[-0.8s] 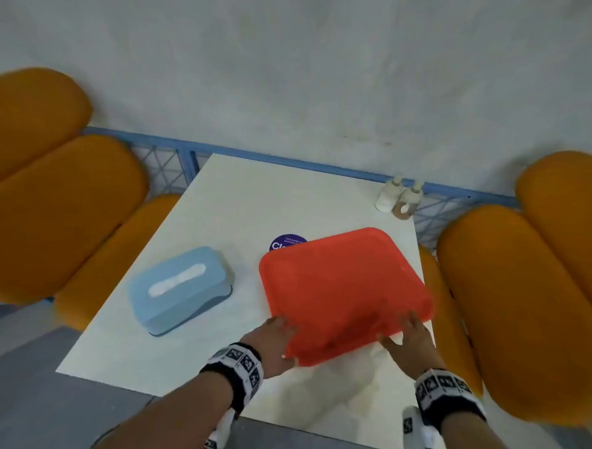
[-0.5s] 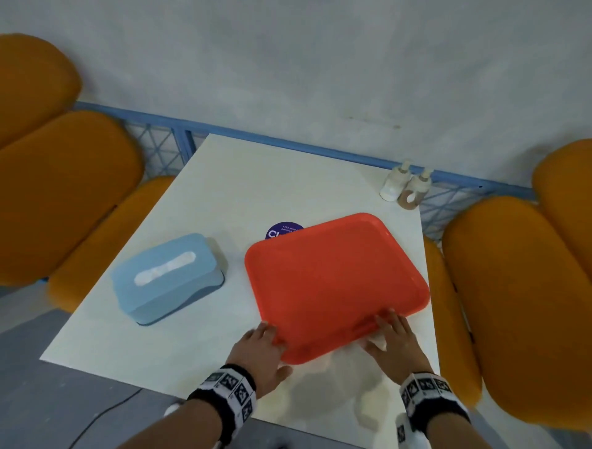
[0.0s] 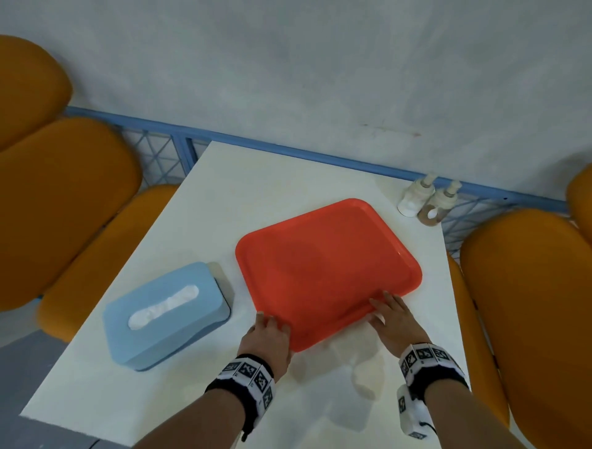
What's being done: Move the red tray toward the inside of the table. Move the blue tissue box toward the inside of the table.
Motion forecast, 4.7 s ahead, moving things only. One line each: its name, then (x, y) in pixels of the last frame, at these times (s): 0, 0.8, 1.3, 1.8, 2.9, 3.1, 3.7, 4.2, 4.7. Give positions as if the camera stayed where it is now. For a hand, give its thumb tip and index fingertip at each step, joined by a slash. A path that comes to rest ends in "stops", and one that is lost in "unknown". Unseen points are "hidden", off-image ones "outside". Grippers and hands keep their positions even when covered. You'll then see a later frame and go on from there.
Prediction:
red plastic tray: (327, 271) (324, 237) (323, 222) (330, 200) stops
left hand: (290, 350)/(283, 329) (264, 270)/(265, 252) (274, 259)/(272, 239) (280, 229)/(281, 208) (279, 227)/(278, 207) (279, 227)/(278, 206) (278, 221)/(277, 205) (182, 248)/(191, 228) (123, 368)/(133, 308)
right hand: (368, 313)/(371, 297) (357, 283)/(376, 270) (360, 266)/(367, 265) (363, 242)/(370, 240) (362, 241)/(367, 232) (362, 241)/(367, 232) (360, 237)/(367, 233) (256, 282)/(263, 263) (152, 340)/(198, 292)

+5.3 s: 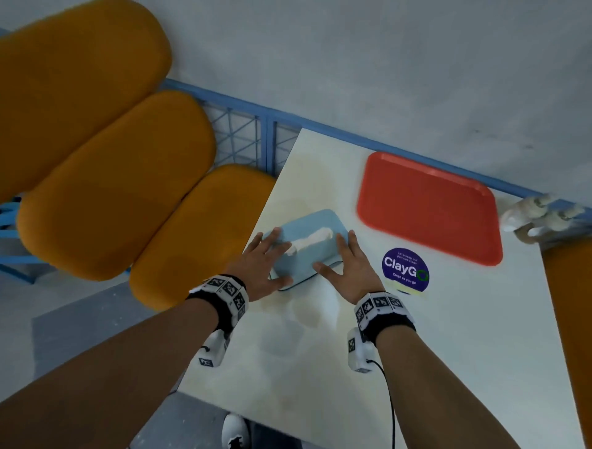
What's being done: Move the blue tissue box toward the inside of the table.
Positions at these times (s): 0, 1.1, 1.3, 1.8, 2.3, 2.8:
blue tissue box: (309, 246) (322, 169) (326, 165) (333, 153) stops
left hand: (291, 280)/(289, 242) (312, 159)/(305, 132) (316, 154)/(305, 128) (321, 141)/(312, 117) (318, 139)/(311, 117) (318, 144)/(314, 116)
right hand: (317, 263)/(341, 234) (342, 171)/(363, 152) (346, 161)/(364, 143) (353, 150)/(366, 131) stops

